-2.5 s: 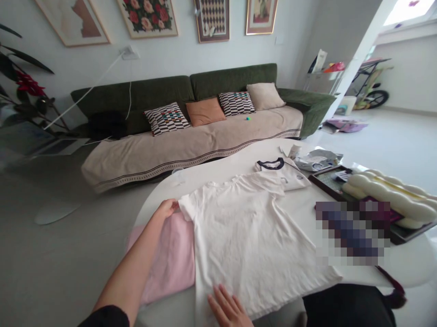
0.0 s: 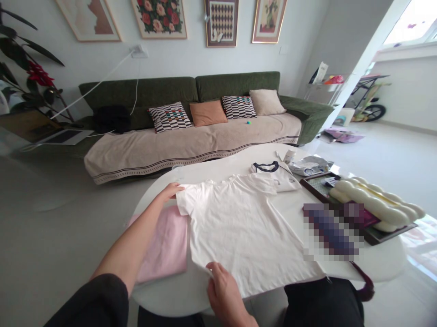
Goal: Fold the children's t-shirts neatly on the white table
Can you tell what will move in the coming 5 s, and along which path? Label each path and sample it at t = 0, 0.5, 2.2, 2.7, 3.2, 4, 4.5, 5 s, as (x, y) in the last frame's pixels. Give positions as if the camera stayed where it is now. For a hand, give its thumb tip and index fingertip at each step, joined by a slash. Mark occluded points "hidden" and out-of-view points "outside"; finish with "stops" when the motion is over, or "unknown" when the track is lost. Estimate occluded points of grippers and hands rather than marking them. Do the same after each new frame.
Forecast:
white t-shirt with rainbow print: (239, 232) (231, 237) (244, 233) (243, 231) (236, 233) (231, 232) (231, 226) (231, 229)
left hand: (188, 188)/(185, 188) (172, 199)/(169, 198) (228, 202)/(222, 192) (269, 200)/(264, 193) (227, 187)/(230, 185) (218, 191)/(214, 181) (237, 192)/(232, 182) (237, 194)/(234, 182)
right hand: (217, 287)/(205, 274) (204, 321)/(192, 304) (234, 299)/(228, 277) (298, 250)/(301, 242) (285, 267)/(275, 257) (259, 286)/(252, 268) (247, 251)/(244, 232) unknown

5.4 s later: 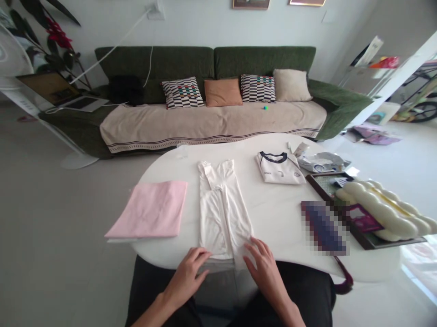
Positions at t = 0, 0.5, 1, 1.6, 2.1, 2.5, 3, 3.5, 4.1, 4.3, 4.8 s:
white t-shirt with rainbow print: (223, 207) (222, 210) (221, 212) (223, 211) (224, 209) (224, 188) (229, 199) (231, 205) (234, 210) (235, 212) (235, 217)
left hand: (207, 267)/(214, 257) (197, 269)/(208, 264) (193, 268)/(215, 259) (210, 188)/(212, 188) (209, 180)/(209, 176) (211, 172)/(211, 169) (212, 212)/(220, 206) (219, 195)/(224, 188) (237, 242)/(241, 236) (229, 228)/(235, 223) (232, 223)/(234, 209)
right hand: (247, 257)/(242, 245) (231, 262)/(226, 244) (259, 270)/(237, 254) (237, 190)/(232, 190) (239, 185)/(238, 179) (244, 171)/(243, 169) (249, 219)/(246, 215) (228, 217)/(225, 218) (234, 210)/(228, 205) (238, 215)/(233, 205) (236, 225)/(236, 211)

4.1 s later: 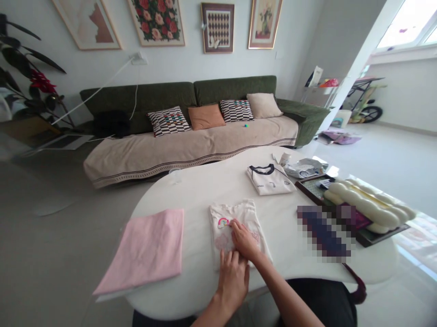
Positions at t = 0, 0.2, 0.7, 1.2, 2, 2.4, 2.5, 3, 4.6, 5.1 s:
white t-shirt with rainbow print: (236, 232) (237, 233) (238, 238) (238, 253) (257, 249) (279, 183) (276, 174) (270, 178) stops
pink t-shirt with colorful print: (147, 250) (147, 250) (147, 250) (147, 250) (147, 250) (147, 250) (147, 250) (147, 250) (163, 262) (183, 146)
left hand: (246, 267)/(248, 259) (235, 252)/(239, 245) (237, 246)/(236, 230) (211, 258)/(207, 248) (237, 244)/(236, 232) (262, 183)/(257, 173) (262, 178)/(253, 172) (256, 208)/(255, 203) (146, 290)/(135, 291) (97, 130)/(94, 127)
right hand: (236, 231)/(229, 226) (241, 236)/(234, 225) (240, 247)/(238, 231) (264, 251)/(265, 243) (269, 237)/(263, 231) (291, 177)/(287, 172) (289, 172)/(290, 166) (269, 188)/(267, 181) (214, 268)/(219, 268) (275, 117)/(277, 119)

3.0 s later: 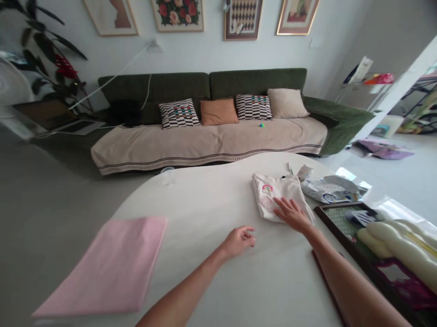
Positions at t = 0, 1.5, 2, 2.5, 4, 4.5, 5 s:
pink t-shirt with colorful print: (113, 265) (101, 308) (124, 155) (214, 268) (220, 282) (222, 269) (215, 270)
left hand: (253, 240)/(254, 231) outside outside/(5, 110) outside (205, 265)/(208, 241) unknown
right hand: (277, 210)/(275, 200) outside (298, 114)/(302, 120) outside (249, 220)/(250, 216) (266, 212)/(270, 205) (229, 256)/(234, 236)

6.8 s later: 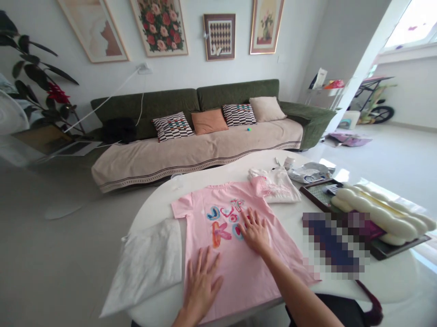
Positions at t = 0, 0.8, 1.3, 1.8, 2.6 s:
left hand: (221, 278)/(221, 256) (216, 288)/(217, 264) (216, 283)/(217, 263) (216, 285)/(217, 261) (223, 225)/(220, 212)
right hand: (240, 226)/(244, 213) (260, 231)/(266, 218) (228, 207)/(228, 197) (230, 199)/(233, 187) (271, 266)/(272, 247)

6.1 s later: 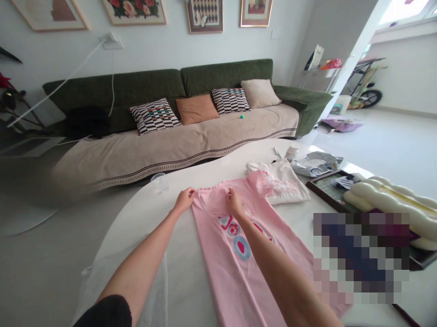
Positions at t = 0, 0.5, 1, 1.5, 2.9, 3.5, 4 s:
pink t-shirt with colorful print: (253, 250) (251, 249) (254, 249) (256, 256) (246, 267) (244, 265) (241, 263)
left hand: (193, 195)/(196, 193) (193, 195)/(195, 195) (216, 208)/(216, 197) unknown
right hand: (229, 197)/(227, 190) (226, 193)/(225, 191) (213, 230)/(216, 213) (310, 302)/(304, 276) outside/(286, 301) outside/(276, 308) (295, 299)/(270, 268)

